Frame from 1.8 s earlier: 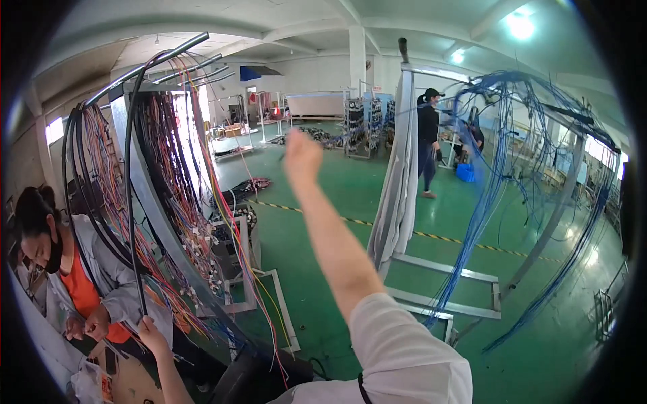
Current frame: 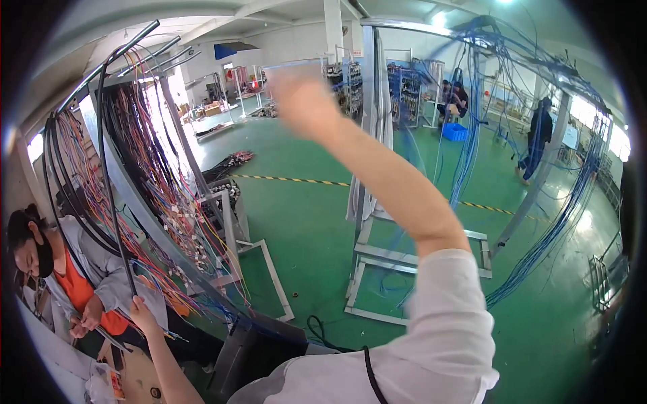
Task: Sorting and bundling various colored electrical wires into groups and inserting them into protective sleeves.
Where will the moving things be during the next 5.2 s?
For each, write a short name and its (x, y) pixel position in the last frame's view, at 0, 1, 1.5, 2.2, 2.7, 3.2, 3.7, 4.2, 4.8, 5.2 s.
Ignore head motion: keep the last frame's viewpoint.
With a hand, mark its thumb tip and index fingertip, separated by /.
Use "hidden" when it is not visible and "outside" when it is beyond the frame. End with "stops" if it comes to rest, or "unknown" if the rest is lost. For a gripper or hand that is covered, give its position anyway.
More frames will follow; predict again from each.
single blue wire: (389, 121) (343, 199) (357, 172) (420, 187) (462, 170) (469, 178) (450, 188) (428, 162) (446, 169) (428, 162)
bunch of blue wires with black connectors: (469, 126) (469, 126) (469, 126) (469, 126) (460, 140) (462, 138) (454, 145) (436, 123) (459, 128) (454, 131)
left hand: (135, 292)/(144, 298) (212, 250)/(197, 234) (310, 198)/(294, 216) (385, 207)/(379, 219) (454, 196)/(438, 202) (470, 114)/(457, 125) (460, 121)/(458, 106) (460, 90)/(458, 79) (477, 93)/(473, 78) (467, 92)/(464, 88)
right hand: (327, 60)/(324, 60) (377, 167)/(375, 165) (428, 150)/(440, 135) (439, 143)/(461, 127) (456, 135)/(480, 123) (471, 142)/(470, 135) (474, 144)/(475, 138) (456, 125)/(452, 112) (471, 108)/(469, 101) (471, 104)/(472, 101)

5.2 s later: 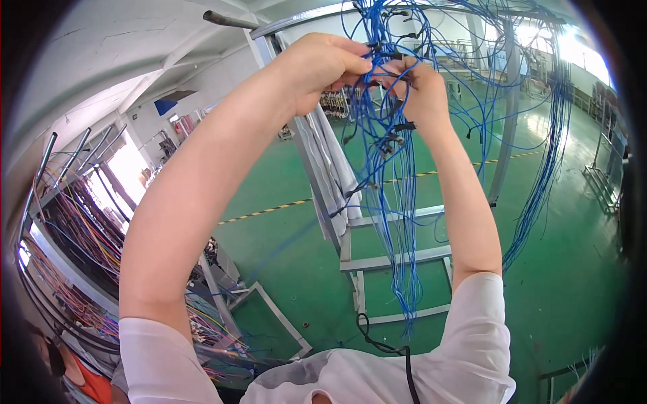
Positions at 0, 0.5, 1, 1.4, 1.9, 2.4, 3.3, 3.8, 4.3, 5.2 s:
single blue wire: (359, 172) (353, 161) (345, 135) (418, 234) (378, 315) (341, 312) outside (303, 385) hidden hidden
bunch of blue wires with black connectors: (384, 116) (392, 114) (381, 101) (403, 158) (403, 158) (403, 158) (403, 158) (403, 158) hidden hidden
left hand: (372, 64)/(370, 60) (378, 55)/(381, 58) (373, 58)/(371, 52) (364, 110)/(358, 102) (367, 335)/(362, 334) (275, 389)/(273, 389) outside outside outside unknown
right hand: (389, 76)/(388, 72) (384, 53)/(384, 57) (411, 97)/(419, 98) (416, 191)/(412, 184) (377, 271)/(372, 257) (420, 210)/(417, 201) outside (395, 280)/(400, 278) (320, 262)/(321, 258) outside

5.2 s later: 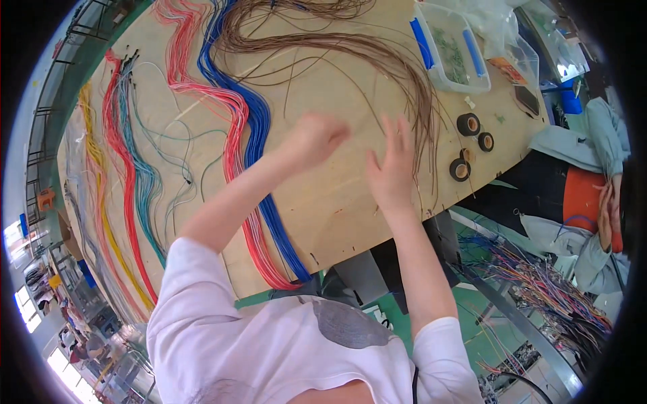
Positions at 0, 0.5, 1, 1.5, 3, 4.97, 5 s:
bundle of mixed-color wires: hidden hidden hidden hidden (289, 303) (236, 267) (228, 274)
left hand: (340, 131)/(341, 131) (266, 156)/(259, 151) (233, 146)/(224, 137) (272, 250)/(265, 250) (278, 322)/(290, 324) (162, 283)/(161, 283) (159, 284)/(159, 283)
right hand: (381, 150)/(386, 134) (377, 137)/(375, 121) (379, 228)/(381, 232) (317, 250)/(323, 251) (304, 279)/(290, 278) (229, 263)/(229, 266) (222, 274)/(224, 278)

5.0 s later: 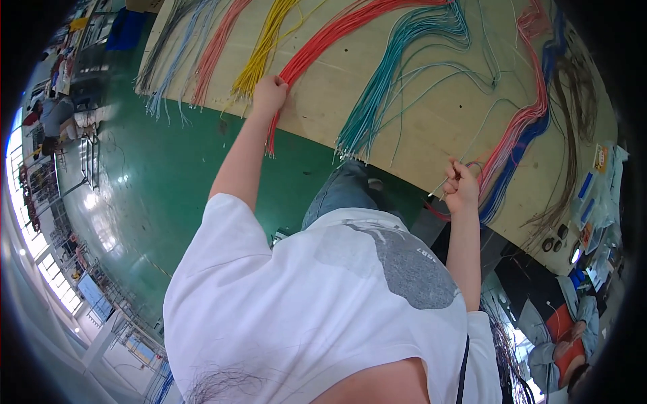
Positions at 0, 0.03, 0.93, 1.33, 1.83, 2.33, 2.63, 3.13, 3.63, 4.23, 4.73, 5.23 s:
bundle of mixed-color wires: (467, 172) (468, 172) (458, 148) (439, 134) (427, 125) (418, 125) (419, 128) (418, 136) (420, 136) (451, 172) (527, 276) (545, 239)
left hand: (287, 85)/(281, 84) (286, 82)/(281, 81) (292, 46)/(287, 41) (264, 44)/(264, 41) (236, 40)/(234, 40) (226, 32)/(224, 32) (215, 17)/(214, 22) (201, 11)/(201, 12) (198, 14)/(197, 14) outside (513, 9)/(523, 28) (542, 225)/(537, 239)
right hand: (457, 160)/(454, 162) (452, 163)/(447, 167) (451, 142)/(438, 144) (440, 130)/(430, 137) (429, 120)/(421, 132) (423, 121)/(416, 133) (425, 126)/(417, 140) (420, 133)/(415, 148) (420, 133)/(414, 146) (454, 174)/(444, 189) (525, 289)/(504, 295) (555, 261)/(541, 255)

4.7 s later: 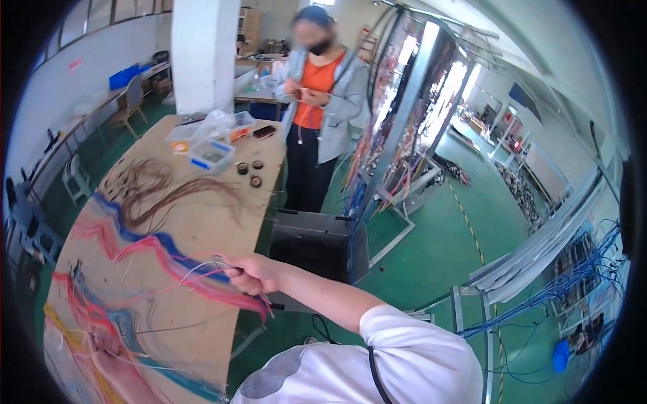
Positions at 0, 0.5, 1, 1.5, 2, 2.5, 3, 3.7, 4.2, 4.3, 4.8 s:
bundle of mixed-color wires: (212, 267) (191, 258) (186, 252) (181, 224) (172, 226) (191, 249) (197, 257) (191, 258) (263, 228) (281, 205) (277, 181)
left hand: (88, 330)/(92, 329) (193, 255)/(201, 257) (182, 245)/(188, 248) (175, 219)/(182, 220) (170, 230)/(182, 228) (218, 245)/(228, 247) (201, 247)/(206, 247) (200, 251)/(215, 246) (237, 228)/(238, 219) (263, 208)/(256, 185) (275, 186)/(280, 199)
right hand: (226, 255)/(241, 272) (191, 245)/(203, 252) (204, 256)/(207, 258) (197, 225)/(201, 233) (188, 221)/(192, 224) (170, 204)/(177, 212) (214, 258)/(209, 261) (212, 258)/(214, 261) (300, 216)/(299, 218) (324, 191)/(325, 193) (323, 139)/(321, 125)

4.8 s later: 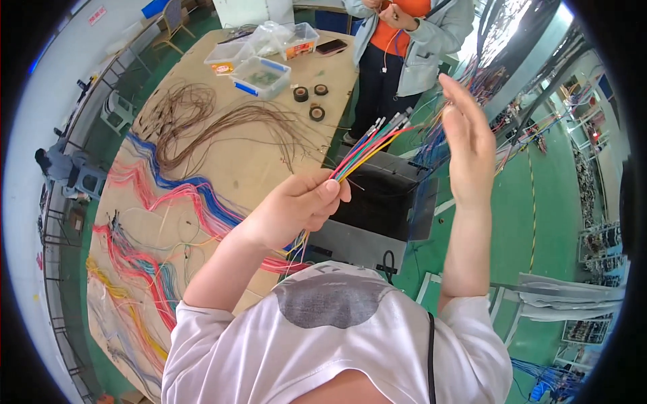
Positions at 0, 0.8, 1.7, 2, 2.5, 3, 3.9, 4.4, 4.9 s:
bundle of mixed-color wires: (344, 170) (342, 197) (348, 240) (343, 242) (365, 274) (353, 226) (355, 246) (346, 253) (371, 206)
black protective sleeve: hidden hidden hidden hidden hidden hidden hidden (386, 209) (396, 182)
left hand: (340, 181)/(346, 200) (340, 194)/(349, 186) (378, 193)/(380, 207) (370, 198)/(371, 212) (397, 253)/(394, 269) (370, 180)/(377, 185) (365, 242)/(369, 250) (353, 250)/(356, 257) (383, 206)/(385, 216)
right hand: (436, 115)/(433, 84) (353, 173)/(342, 171) (492, 356)/(487, 359) (498, 352)/(492, 355) (420, 260)/(409, 263) (443, 328)/(433, 325) (398, 245)/(398, 249) (386, 210)/(390, 206) (400, 195)/(386, 195)

